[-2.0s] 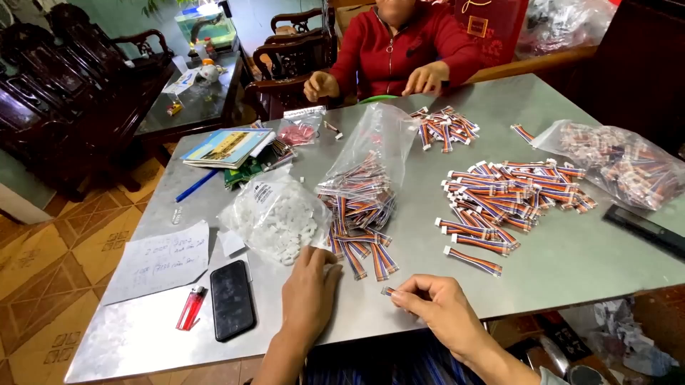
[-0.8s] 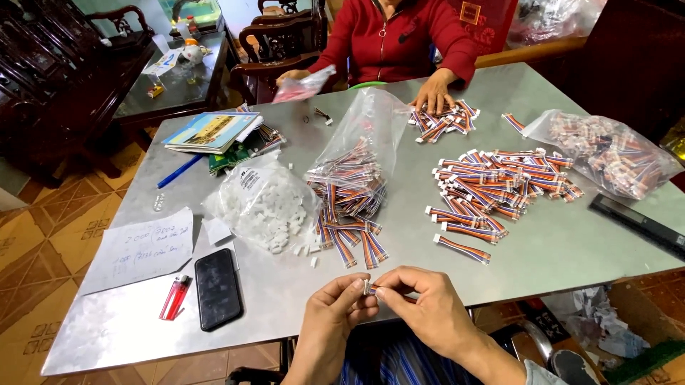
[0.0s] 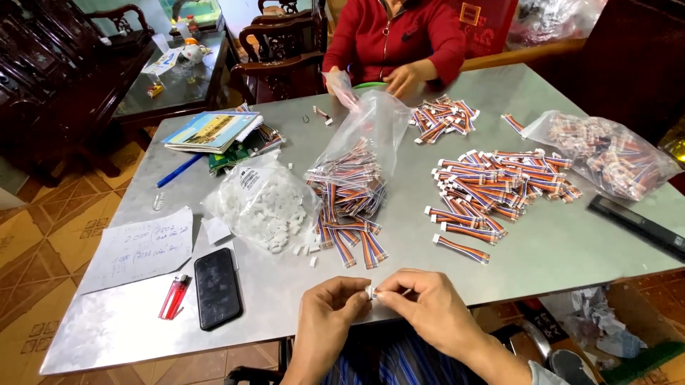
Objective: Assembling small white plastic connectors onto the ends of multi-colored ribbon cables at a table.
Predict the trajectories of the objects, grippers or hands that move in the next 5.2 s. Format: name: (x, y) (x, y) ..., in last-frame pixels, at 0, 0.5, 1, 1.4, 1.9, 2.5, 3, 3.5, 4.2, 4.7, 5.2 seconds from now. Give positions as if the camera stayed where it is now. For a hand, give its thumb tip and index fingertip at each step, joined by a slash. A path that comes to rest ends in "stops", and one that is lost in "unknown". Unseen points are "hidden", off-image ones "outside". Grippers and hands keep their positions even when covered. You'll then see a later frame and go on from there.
multi-colored ribbon cable: (382, 293) (380, 293) (379, 291) (377, 291) (375, 288) (377, 285) (438, 237) stops
small white plastic connector: (369, 291) (367, 291) (367, 290) (366, 290) (368, 285) (373, 282) (417, 220) stops
multi-colored ribbon cable: (342, 249) (342, 249) (342, 249) (342, 249) (342, 249) (342, 249) (342, 247) (334, 262) (376, 292) (383, 323) (391, 328)
left hand: (367, 292)/(372, 285) (366, 292)/(371, 287) (367, 289)/(372, 284) (363, 291)/(370, 285) (367, 283)/(374, 289) (369, 281)/(372, 297) (338, 269)/(341, 270) (330, 282)/(331, 258) (376, 318)/(365, 282) (375, 294)/(376, 299) (377, 296)/(377, 298)
right hand: (379, 294)/(378, 304) (375, 296)/(375, 305) (374, 297)/(378, 304) (372, 300)/(370, 306) (372, 292)/(370, 306) (373, 290)/(379, 303) (368, 283)/(362, 263) (363, 267)/(370, 246) (368, 289)/(378, 303) (373, 307)/(385, 319) (370, 313)/(386, 322)

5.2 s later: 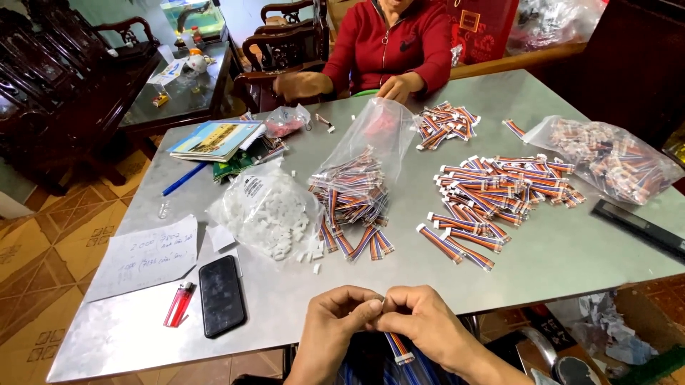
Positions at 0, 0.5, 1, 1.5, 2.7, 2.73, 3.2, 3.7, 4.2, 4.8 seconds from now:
multi-colored ribbon cable: (394, 336) (375, 296) (381, 289) (380, 288) (380, 300) (380, 300) (381, 301) (385, 305) (379, 302) (380, 300)
small white plastic connector: hidden hidden hidden (364, 288) (368, 297) (368, 297) (369, 298) (375, 302) (369, 298) (370, 297)
left hand: (380, 304)/(380, 306) (368, 291)/(368, 299) (319, 267)/(318, 267) (361, 289)/(363, 287) (367, 298)/(374, 287) (367, 298)/(374, 287) (368, 300)/(373, 290) (373, 307)/(379, 296) (369, 301)/(374, 293) (369, 298)/(375, 290)
right hand: (373, 321)/(389, 329) (374, 301)/(372, 308) (382, 290)/(383, 301) (379, 289)/(378, 299) (380, 299)/(385, 315) (379, 299)/(385, 316) (383, 301)/(387, 317) (386, 307)/(387, 318) (379, 305)/(381, 311) (376, 299)/(380, 313)

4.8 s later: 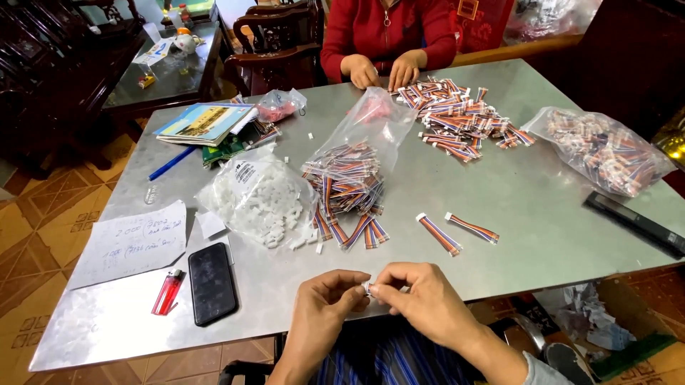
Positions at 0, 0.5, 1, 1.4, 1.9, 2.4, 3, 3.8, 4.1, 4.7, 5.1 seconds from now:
multi-colored ribbon cable: (377, 289) (375, 289) (368, 284) (371, 296) (381, 281) (458, 232) stops
small white plastic connector: (367, 287) (364, 287) (365, 282) (366, 299) hidden hidden (435, 218) stops
multi-colored ribbon cable: (355, 232) (355, 232) (355, 232) (355, 232) (355, 232) (354, 240) (380, 259) (382, 315) (390, 320) (372, 280) (385, 276)
left hand: (364, 286)/(371, 279) (363, 286)/(369, 280) (362, 280)/(365, 293) (363, 285)/(363, 300) (374, 275)/(374, 287) (332, 259)/(345, 245) (379, 288)/(381, 289) (369, 287)/(367, 289) (376, 293)/(373, 296) (369, 278)/(364, 277) (320, 242)/(321, 244)
right hand: (372, 288)/(376, 302) (369, 293)/(369, 303) (365, 291)/(367, 304) (370, 294)/(373, 302) (381, 286)/(386, 295) (407, 243)/(403, 228) (372, 277)/(375, 284) (366, 298)/(371, 309) (372, 301)/(383, 312) (367, 284)/(370, 294) (383, 279)/(385, 289)

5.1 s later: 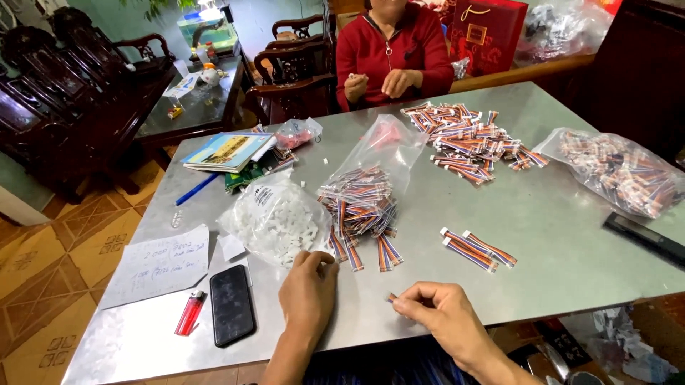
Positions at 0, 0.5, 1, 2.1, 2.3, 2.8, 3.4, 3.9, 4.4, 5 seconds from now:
multi-colored ribbon cable: (396, 299) (400, 296) (401, 298) (403, 312) (393, 312) (396, 311) (392, 309) stops
left hand: (333, 265)/(334, 267) (340, 266)/(339, 262) (343, 283)/(341, 279) (374, 302)/(381, 296) (378, 307)/(385, 301) (377, 308)/(382, 305) (377, 307)/(384, 304) (379, 302)/(384, 297) (378, 303)/(382, 298) (383, 302)/(385, 318)
right hand: (394, 302)/(396, 312) (399, 300)/(401, 310) (399, 299)/(403, 311) (390, 310)/(391, 320) (391, 312)/(397, 327) (391, 312)/(388, 321) (389, 308)/(387, 318) (387, 312)/(393, 321) (388, 309)/(387, 309) (387, 311)/(392, 319)

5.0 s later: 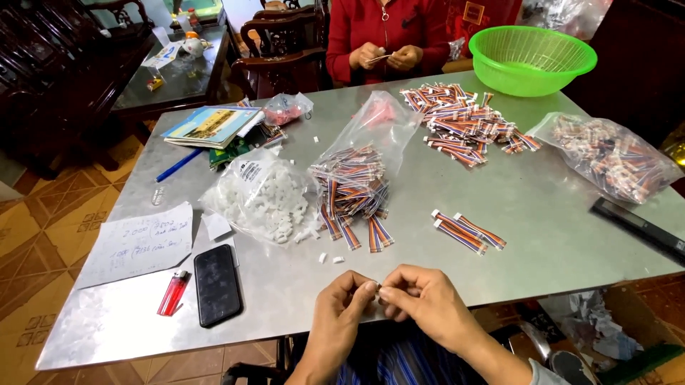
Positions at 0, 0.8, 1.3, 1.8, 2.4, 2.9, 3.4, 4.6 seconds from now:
multi-colored ribbon cable: (382, 290) (442, 244) (463, 242) stops
small white plastic connector: (378, 288) (421, 238) (437, 230) stops
multi-colored ribbon cable: (349, 234) (349, 234) (349, 235) (357, 246) (390, 260) (390, 298) (391, 327) (382, 291)
left hand: (375, 282)/(377, 298) (379, 263)/(372, 227) (337, 261)/(346, 258) (333, 258)/(341, 254) (386, 288)/(371, 260) (378, 295)/(375, 274) (386, 297)/(381, 299) (379, 289)/(377, 291)
right hand: (379, 291)/(383, 299) (428, 247)/(427, 247) (371, 292)/(367, 262) (383, 287)/(376, 259) (379, 283)/(382, 291) (377, 290)/(391, 306) (373, 311)/(395, 321) (381, 296)/(379, 305)

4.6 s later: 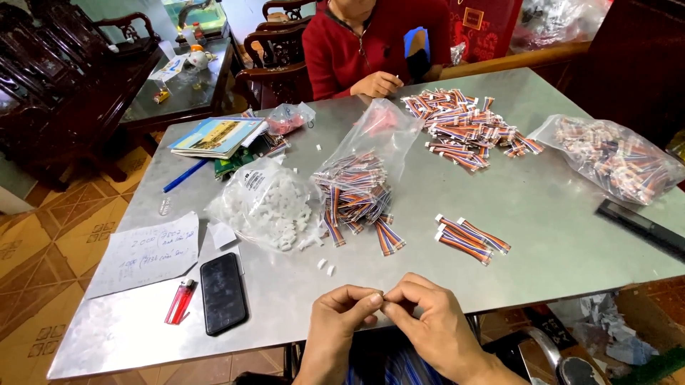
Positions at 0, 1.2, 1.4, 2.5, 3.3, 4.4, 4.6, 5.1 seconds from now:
multi-colored ribbon cable: (384, 298) (392, 287) (390, 289) (389, 299) stops
small white plastic connector: (331, 269) (362, 288) (375, 288) (378, 297) stops
left hand: (381, 297)/(380, 299) (367, 291)/(367, 286) (369, 288)/(374, 282) (374, 296)/(383, 288) stops
right hand: (383, 303)/(382, 312) (392, 287)/(394, 299) (390, 290)/(385, 298) (388, 298)/(391, 312) (393, 305)/(397, 314) (391, 301)/(393, 311) stops

